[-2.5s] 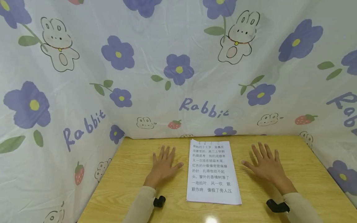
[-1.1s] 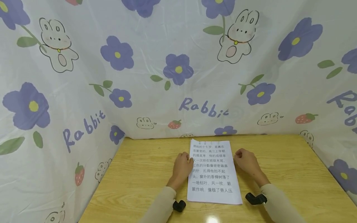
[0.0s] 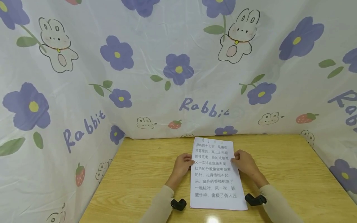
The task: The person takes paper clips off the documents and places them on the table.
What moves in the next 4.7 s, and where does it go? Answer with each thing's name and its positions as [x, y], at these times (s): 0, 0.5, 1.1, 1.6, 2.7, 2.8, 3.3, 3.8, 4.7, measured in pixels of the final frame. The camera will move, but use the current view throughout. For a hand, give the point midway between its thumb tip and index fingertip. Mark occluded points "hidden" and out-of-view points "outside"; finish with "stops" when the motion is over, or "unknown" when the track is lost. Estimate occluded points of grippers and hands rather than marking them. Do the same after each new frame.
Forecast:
left hand: [189, 158] [189, 156] [190, 151] [189, 147] [189, 145] stops
right hand: [227, 156] [229, 154] [229, 152] [228, 151] [233, 135] [233, 133] [226, 129] [221, 131] [216, 135]

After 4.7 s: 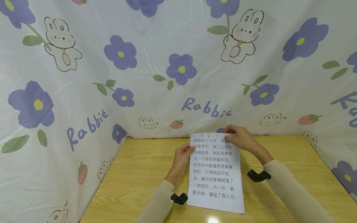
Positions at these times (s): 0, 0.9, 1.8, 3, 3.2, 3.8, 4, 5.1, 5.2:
yellow paper clip: [226, 135] [227, 134] [228, 133] [230, 128] [230, 128] [234, 128] [236, 127] [249, 129] [250, 129]
right hand: [218, 135] [220, 134] [222, 133] [226, 125] [226, 125] [229, 125] [231, 125] [243, 127] [245, 127]

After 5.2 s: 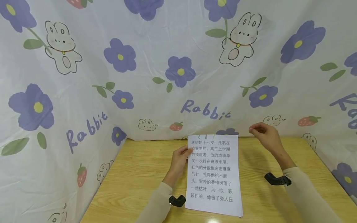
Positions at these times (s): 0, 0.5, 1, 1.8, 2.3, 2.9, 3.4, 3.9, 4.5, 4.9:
yellow paper clip: [249, 131] [255, 132] [259, 134] [267, 142] [272, 148] [272, 153] stops
right hand: [244, 129] [249, 131] [253, 132] [261, 138] [266, 145] [268, 149] [268, 149] [269, 150] [265, 143] [254, 137]

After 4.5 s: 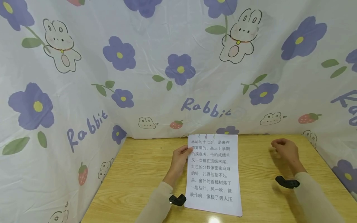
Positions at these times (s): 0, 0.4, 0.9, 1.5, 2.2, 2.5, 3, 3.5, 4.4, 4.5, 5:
right hand: [265, 141] [255, 135] [242, 130] [231, 128] [220, 127] [216, 128] [211, 130] [208, 132] [210, 134] stops

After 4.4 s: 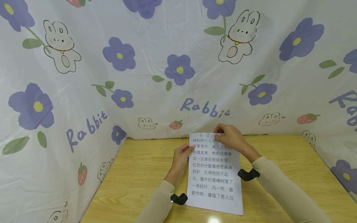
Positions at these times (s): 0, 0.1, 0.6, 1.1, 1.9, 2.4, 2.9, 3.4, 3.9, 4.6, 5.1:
yellow paper clip: [215, 134] [216, 134] [216, 134] [216, 134] [217, 133] [217, 132] [220, 129] [221, 129] [228, 125] [239, 126] [248, 127]
right hand: [209, 134] [210, 134] [211, 133] [212, 132] [212, 131] [213, 130] [215, 128] [217, 126] [222, 124] [234, 124] [243, 125]

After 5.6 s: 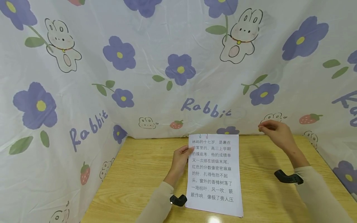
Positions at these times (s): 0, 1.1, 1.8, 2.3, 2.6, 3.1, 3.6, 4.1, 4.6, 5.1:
yellow paper clip: [259, 129] [273, 136] [278, 148] [279, 153] [279, 154] [279, 154] [279, 154] [279, 154] hidden hidden
right hand: [253, 126] [267, 133] [272, 144] [273, 151] [273, 152] [274, 152] [274, 151] [266, 145] [249, 137] [239, 132]

